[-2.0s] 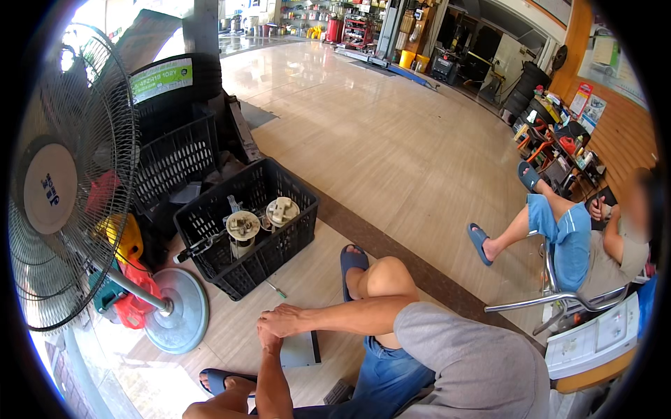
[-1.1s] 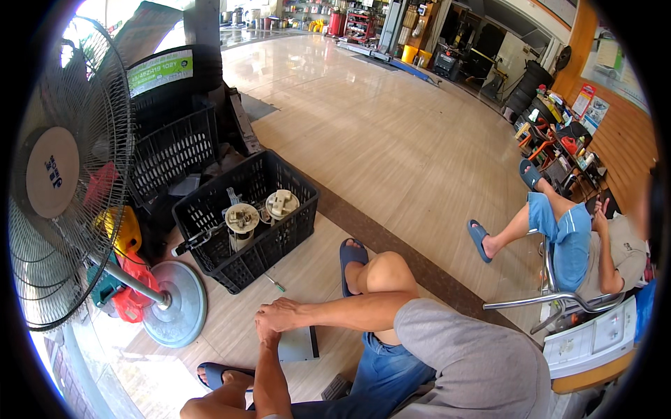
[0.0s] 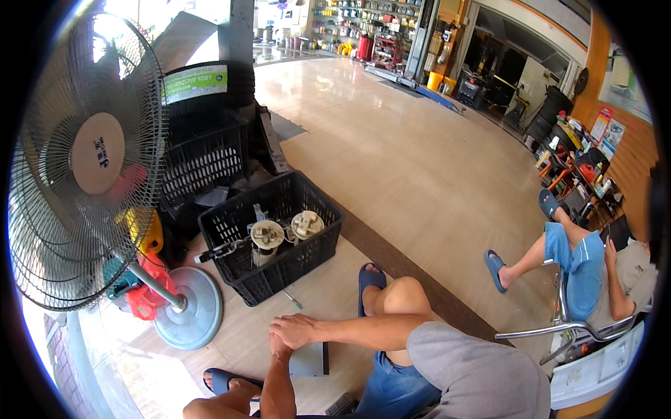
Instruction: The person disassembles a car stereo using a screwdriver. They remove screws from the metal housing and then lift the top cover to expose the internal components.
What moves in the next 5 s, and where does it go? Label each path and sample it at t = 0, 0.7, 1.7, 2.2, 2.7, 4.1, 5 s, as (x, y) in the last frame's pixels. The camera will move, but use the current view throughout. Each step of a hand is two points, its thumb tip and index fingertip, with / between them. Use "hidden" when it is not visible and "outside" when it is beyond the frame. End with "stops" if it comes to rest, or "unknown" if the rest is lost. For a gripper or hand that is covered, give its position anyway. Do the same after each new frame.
left hand: (294, 331)/(289, 323) (293, 333)/(289, 324) (295, 331)/(290, 322) (294, 331)/(288, 322) (289, 330)/(288, 326) (269, 347)/(275, 357) (273, 346)/(275, 358)
right hand: (282, 339)/(274, 330) (282, 333)/(273, 327) (282, 335)/(272, 329) (284, 333)/(276, 329) (283, 319)/(281, 316) (302, 373)/(297, 371) (302, 375)/(297, 373)

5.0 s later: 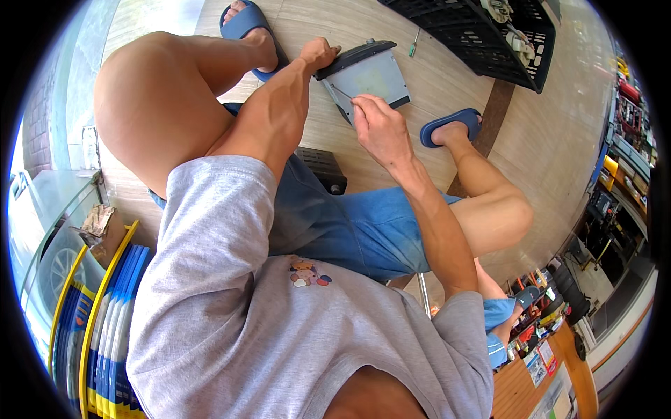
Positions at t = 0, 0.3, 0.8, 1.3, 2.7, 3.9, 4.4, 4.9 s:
left hand: (342, 48)/(325, 57) (341, 48)/(324, 57) (341, 48)/(325, 57) (347, 56)/(337, 61) (315, 61)/(316, 70) (331, 90)/(331, 88) stops
right hand: (359, 110)/(357, 102) (357, 111)/(357, 101) (356, 96)/(370, 110) (354, 93)/(353, 105) (346, 95)/(359, 85) (347, 96)/(347, 78) (350, 97)/(351, 78) (356, 94)/(356, 78)

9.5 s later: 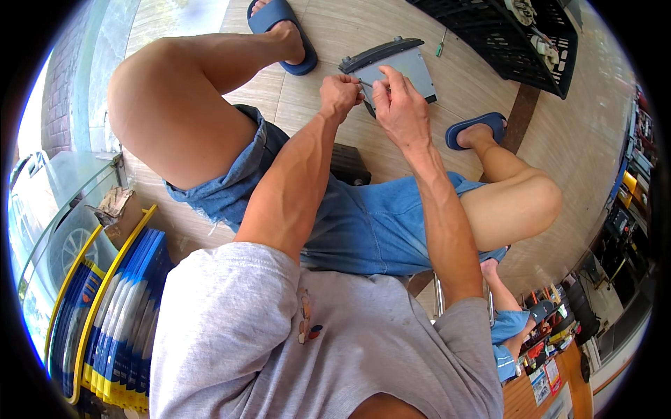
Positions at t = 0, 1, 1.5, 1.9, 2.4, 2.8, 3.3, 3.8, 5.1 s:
right hand: (380, 90)/(381, 70) (382, 89)/(381, 71) (385, 92)/(380, 79) (385, 96)/(380, 92) (381, 86)/(377, 75) (386, 85)/(384, 69) stops

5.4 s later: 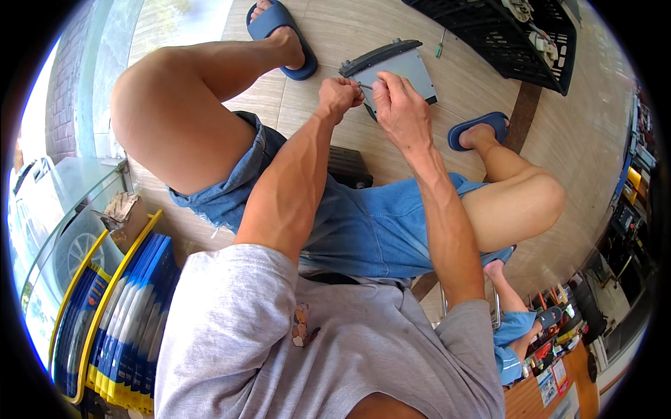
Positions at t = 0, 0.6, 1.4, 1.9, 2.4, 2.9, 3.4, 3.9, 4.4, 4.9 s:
red-handled screwdriver: (372, 88) (360, 87) (369, 85) (375, 86) (370, 86) (370, 87) (377, 88) (423, 68) (496, 72) (542, 89)
small metal screw: hidden hidden hidden hidden hidden hidden hidden (388, 48) outside outside
left hand: (358, 90)/(357, 89) (350, 89)/(351, 93) (355, 86)/(353, 87) (356, 86)/(355, 87) (354, 86)/(354, 86) (357, 89)/(356, 88) (357, 87)/(357, 86) (387, 48)/(392, 58) outside/(432, 5) outside
right hand: (382, 90)/(380, 75) (364, 94)/(367, 79) (376, 87)/(380, 78) (385, 88)/(383, 79) (377, 89)/(377, 78) (378, 94)/(375, 89) (385, 92)/(382, 85) (434, 86)/(431, 76) (499, 115)/(506, 101) (559, 143)/(559, 123)

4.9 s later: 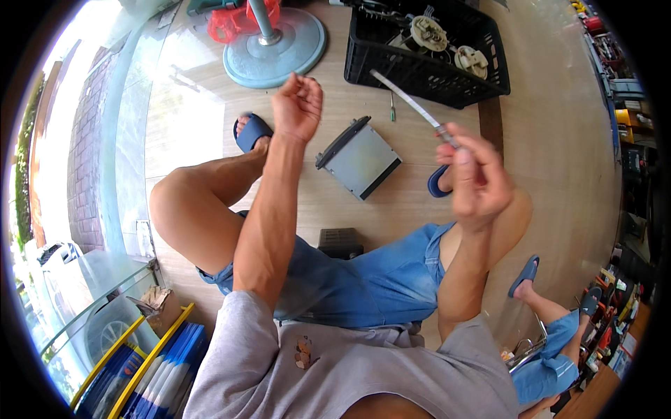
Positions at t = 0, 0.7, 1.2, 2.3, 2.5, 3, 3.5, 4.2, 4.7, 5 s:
red-handled screwdriver: (430, 119) (498, 115) (495, 132) (487, 133) (488, 134) (475, 138) (408, 204) (370, 205) (373, 212) (358, 213)
small metal screw: (294, 74) (291, 123) (360, 109) hidden hidden hidden hidden hidden hidden hidden
left hand: (288, 75)/(296, 81) (291, 123)/(295, 130) (360, 108)/(353, 111) (357, 110)/(350, 114) (355, 104)/(354, 111) (345, 93)/(347, 99) (349, 137)/(335, 142) (353, 144)/(336, 151) stops
right hand: (465, 152)/(458, 136) (533, 150)/(529, 132) (531, 165)/(526, 147) (523, 163)/(518, 146) (520, 160)/(518, 146) (495, 153)/(490, 146) (424, 173)/(419, 176) (381, 171)/(382, 182) (382, 181)/(386, 186) (374, 177)/(374, 182)

